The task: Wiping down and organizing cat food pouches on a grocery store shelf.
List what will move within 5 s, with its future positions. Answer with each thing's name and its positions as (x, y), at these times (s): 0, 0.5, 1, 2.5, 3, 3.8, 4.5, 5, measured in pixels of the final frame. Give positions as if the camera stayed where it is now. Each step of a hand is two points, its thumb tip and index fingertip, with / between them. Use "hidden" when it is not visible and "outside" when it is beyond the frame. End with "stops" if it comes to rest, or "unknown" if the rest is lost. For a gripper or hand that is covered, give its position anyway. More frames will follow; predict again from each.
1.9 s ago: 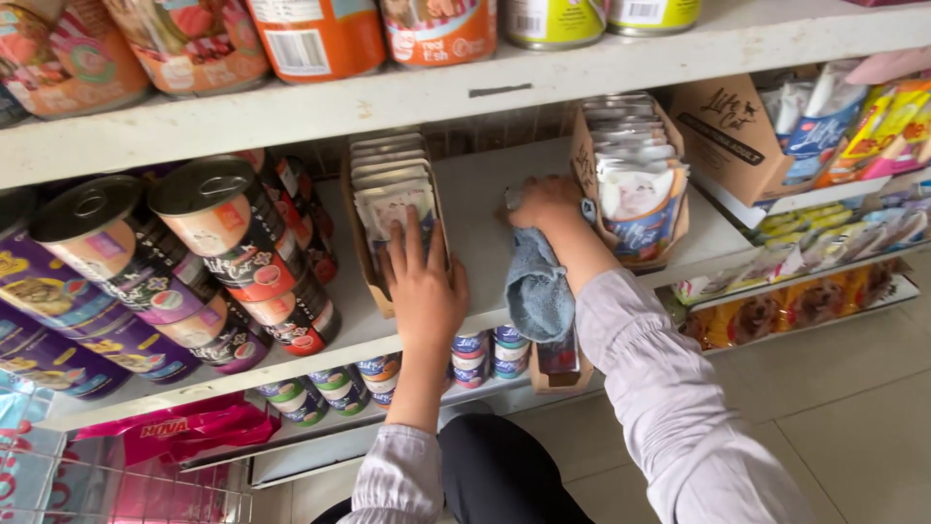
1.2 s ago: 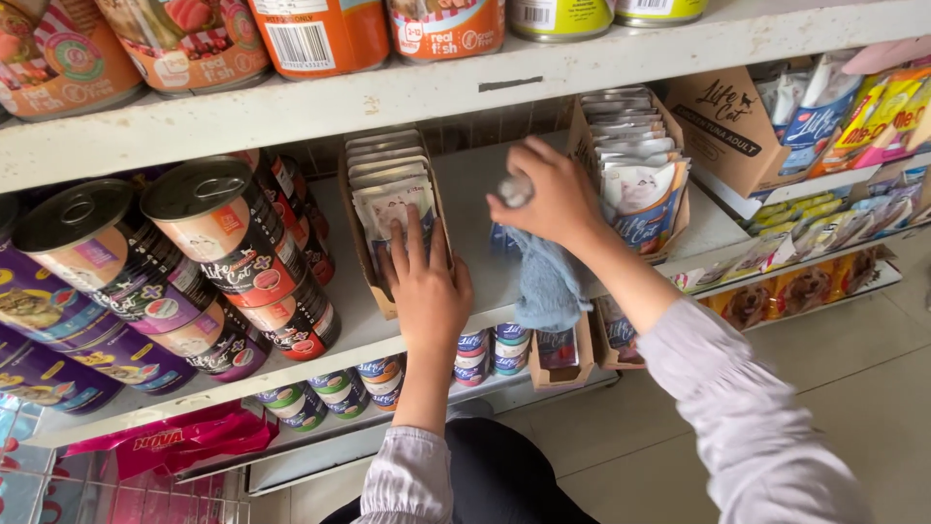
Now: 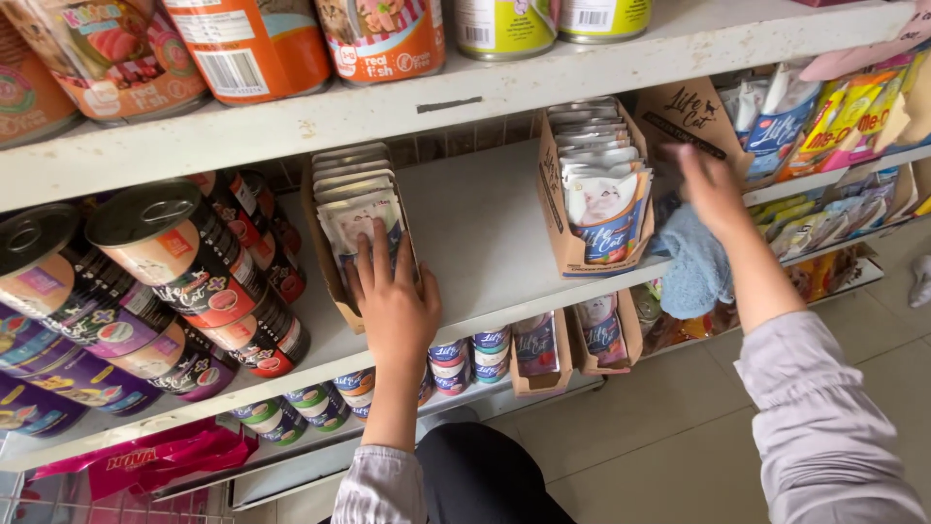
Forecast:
blue cleaning cloth: (692, 265) (647, 280) (532, 310) (608, 204) (597, 240) (590, 281) (652, 276) (651, 280)
cardboard box of blue-and-orange cat food pouches: (596, 189) (572, 192) (452, 216) stops
cardboard box of blue Life Cat pouches: (723, 124) (723, 124) (723, 124) (602, 133) (545, 176) (551, 191) stops
blue-and-white Life Cat pouch stack: hidden hidden (620, 219) (620, 219) (620, 219) (620, 219) (637, 217) (646, 219)
left hand: (420, 266)/(404, 235) (428, 265)/(402, 233) (465, 276)/(396, 220) (463, 278)/(397, 230) (449, 268)/(397, 231) (408, 256)/(380, 248) (409, 257)/(377, 246) (401, 262)/(373, 254)
right hand: (675, 155)/(666, 149) (607, 148)/(581, 166) (498, 173)/(473, 179) (546, 150)/(531, 125) (516, 225)/(509, 203) (461, 283)/(484, 272) (618, 214)/(647, 197) (595, 245)/(626, 203)

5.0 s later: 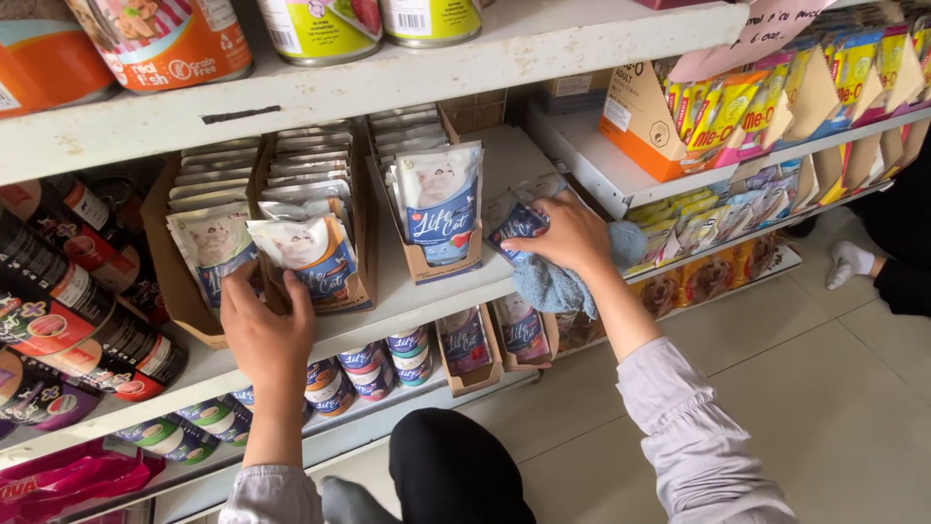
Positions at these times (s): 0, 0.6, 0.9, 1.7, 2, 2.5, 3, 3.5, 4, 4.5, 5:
blue cleaning cloth: (564, 279) (557, 281) (559, 278) (554, 280) (559, 280) (568, 292) (563, 299) (563, 297) (561, 295) (566, 224) (556, 277)
blue-and-white Life Cat pouch stack: (521, 221) (517, 221) (523, 211) (532, 186) (543, 177) (550, 170) (544, 182) (539, 184) (533, 179) stops
left hand: (289, 274)/(257, 267) (306, 276)/(251, 250) (331, 286)/(289, 250) (282, 290)/(238, 267) (462, 327)/(458, 299) (562, 241)/(522, 199) (543, 242)/(523, 247) (542, 241)/(521, 246) (548, 243)/(523, 245) (529, 260)/(520, 223) (541, 250)/(523, 225)
right hand: (507, 247)/(539, 204) (512, 228)/(535, 200) (530, 207)/(543, 206) (561, 197)/(557, 208) (570, 196)/(565, 206) (602, 203)/(590, 211) (596, 215)/(589, 211) (596, 216)/(590, 216) (586, 214)/(581, 219) (664, 150)/(656, 141) (582, 177)/(570, 177)

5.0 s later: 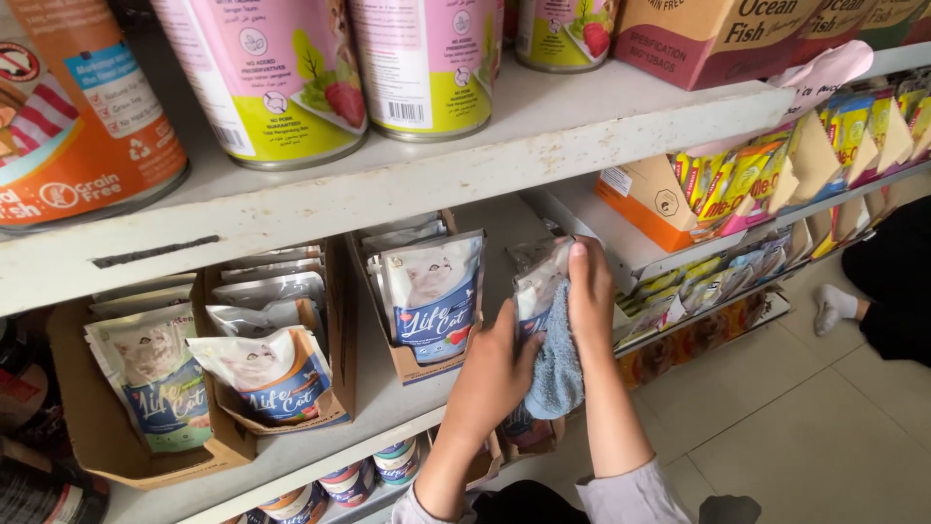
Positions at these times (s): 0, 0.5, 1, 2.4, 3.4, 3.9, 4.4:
blue cleaning cloth: (554, 361) (553, 357) (549, 355) (553, 347) (536, 293) (538, 270) (525, 295)
blue-and-white Life Cat pouch stack: (538, 291) (524, 292) (514, 291) (515, 292) (511, 318) (510, 304) (491, 311)
left hand: (539, 338)/(517, 306) (550, 325)/(513, 297) (547, 325)/(498, 299) (545, 325)/(506, 297) (536, 332)/(528, 296) (510, 302)/(518, 290) (482, 296)/(492, 292)
right hand: (582, 249)/(566, 244) (566, 252)/(568, 245) (574, 264)/(572, 271) (552, 291)/(560, 284) (545, 290)/(556, 244) (554, 263)/(560, 232) (543, 279)/(539, 259)

